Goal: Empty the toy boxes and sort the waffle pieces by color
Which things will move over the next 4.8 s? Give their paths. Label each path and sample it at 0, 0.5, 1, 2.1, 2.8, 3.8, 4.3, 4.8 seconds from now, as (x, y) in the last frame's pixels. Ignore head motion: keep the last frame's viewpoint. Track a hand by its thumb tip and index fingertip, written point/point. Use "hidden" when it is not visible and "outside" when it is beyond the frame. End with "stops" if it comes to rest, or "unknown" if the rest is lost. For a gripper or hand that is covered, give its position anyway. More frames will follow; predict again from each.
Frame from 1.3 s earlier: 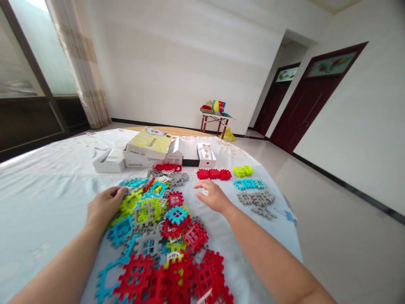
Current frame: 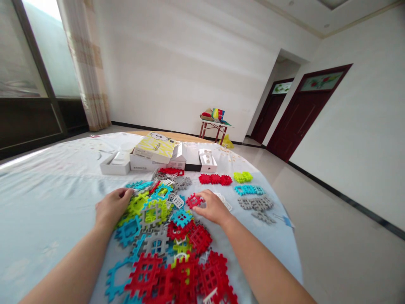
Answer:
red waffle piece with window: (194, 201) (197, 196) (229, 176) (226, 178) hidden hidden hidden hidden
white window insert: (178, 202) (178, 202) (178, 202) (179, 200) (219, 199) hidden hidden hidden
blue waffle piece with window: (182, 218) (182, 218) (182, 218) (182, 218) (182, 218) (198, 199) (249, 185) (252, 187)
right hand: (195, 209)/(194, 197) (197, 203)/(197, 190) (227, 179)/(231, 175) (180, 203)/(180, 198) (224, 197)/(220, 194) (201, 209)/(201, 192) (249, 187)/(252, 182) (226, 188)/(225, 183)

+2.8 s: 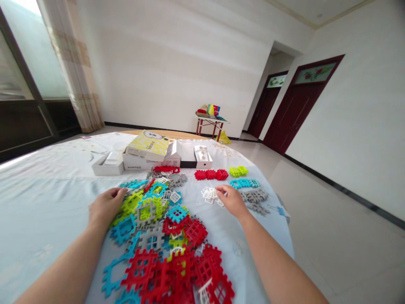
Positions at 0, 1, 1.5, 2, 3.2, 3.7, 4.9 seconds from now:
blue waffle piece with window: (177, 214) (192, 195) (244, 179) (246, 181) hidden hidden hidden
lime green waffle piece with window: (146, 212) (146, 212) (146, 212) (146, 212) (161, 207) (179, 206) (217, 173)
lime green waffle frame piece: hidden hidden hidden hidden (167, 204) (191, 207) (192, 212)
right hand: (218, 191)/(215, 189) (196, 205)/(196, 188) (244, 181)/(247, 176) (221, 183)/(220, 178) (166, 211)/(160, 200) (200, 205)/(185, 203) (222, 168)/(221, 175)

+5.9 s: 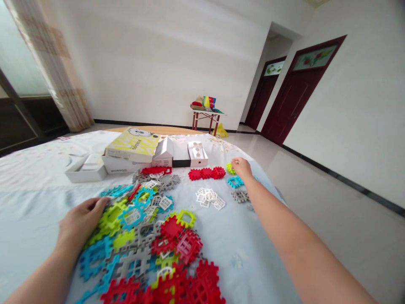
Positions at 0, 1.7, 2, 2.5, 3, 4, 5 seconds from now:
lime green waffle frame piece: (186, 219) (242, 164) (240, 165) (240, 167) hidden hidden hidden
solid red waffle piece: (171, 228) (171, 228) (171, 228) (171, 228) (171, 216) (182, 197) (205, 170)
right hand: (232, 163)/(231, 162) (241, 162)/(247, 160) (240, 162)/(245, 161) (199, 191)/(197, 188) (173, 227)/(172, 224) (182, 205)/(183, 196) (204, 173)/(208, 165)

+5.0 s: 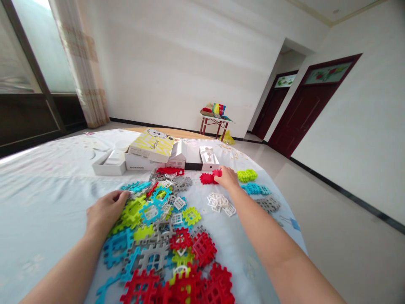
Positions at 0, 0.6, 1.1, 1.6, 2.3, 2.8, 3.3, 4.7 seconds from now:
lime green waffle frame piece: (191, 216) (191, 216) (189, 207) (195, 203) (206, 194) (245, 170) (246, 173) (249, 175)
right hand: (216, 177)/(220, 170) (201, 209)/(193, 201) (196, 211)/(190, 208) (196, 208)/(195, 194) (207, 203)/(203, 186) (246, 173)/(245, 164) (252, 173)/(247, 166) (177, 208)/(178, 197)

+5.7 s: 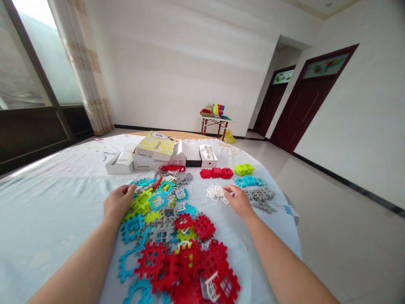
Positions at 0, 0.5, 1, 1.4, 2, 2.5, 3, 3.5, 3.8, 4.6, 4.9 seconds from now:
heap of mixed-color waffle pieces: (173, 237) (173, 237) (173, 236) (174, 238) (173, 237) (171, 240) (159, 233) (155, 229) stops
left hand: (135, 186)/(134, 189) (159, 191)/(156, 192) (160, 194)/(156, 198) (167, 189)/(166, 191) (137, 186)/(137, 188) (138, 187)/(138, 190) (137, 187)/(138, 191) (136, 186)/(137, 191) stops
right hand: (225, 192)/(222, 188) (226, 193)/(223, 192) (224, 196)/(220, 194) (213, 201)/(209, 200) (183, 227)/(182, 205) outside/(192, 243) (184, 254)/(176, 215) (169, 225)/(169, 200) (186, 226)/(184, 200) (177, 199)/(175, 183) (177, 184)/(174, 180)

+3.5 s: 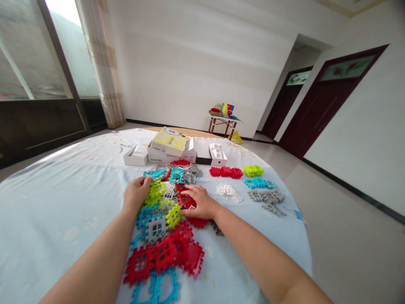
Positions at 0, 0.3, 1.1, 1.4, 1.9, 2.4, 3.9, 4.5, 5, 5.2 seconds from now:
blue waffle frame piece: (177, 176) (177, 176) (177, 176) (177, 176) (179, 176) (248, 177) (258, 181) hidden hidden hidden
right hand: (182, 217)/(181, 194) (199, 219)/(197, 194) (191, 193)/(190, 177) (190, 179)/(187, 175) (179, 186)/(183, 173) (246, 179)/(250, 176) (213, 205)/(209, 203) (207, 219)/(202, 216) (214, 208)/(209, 208) (214, 209)/(209, 207)

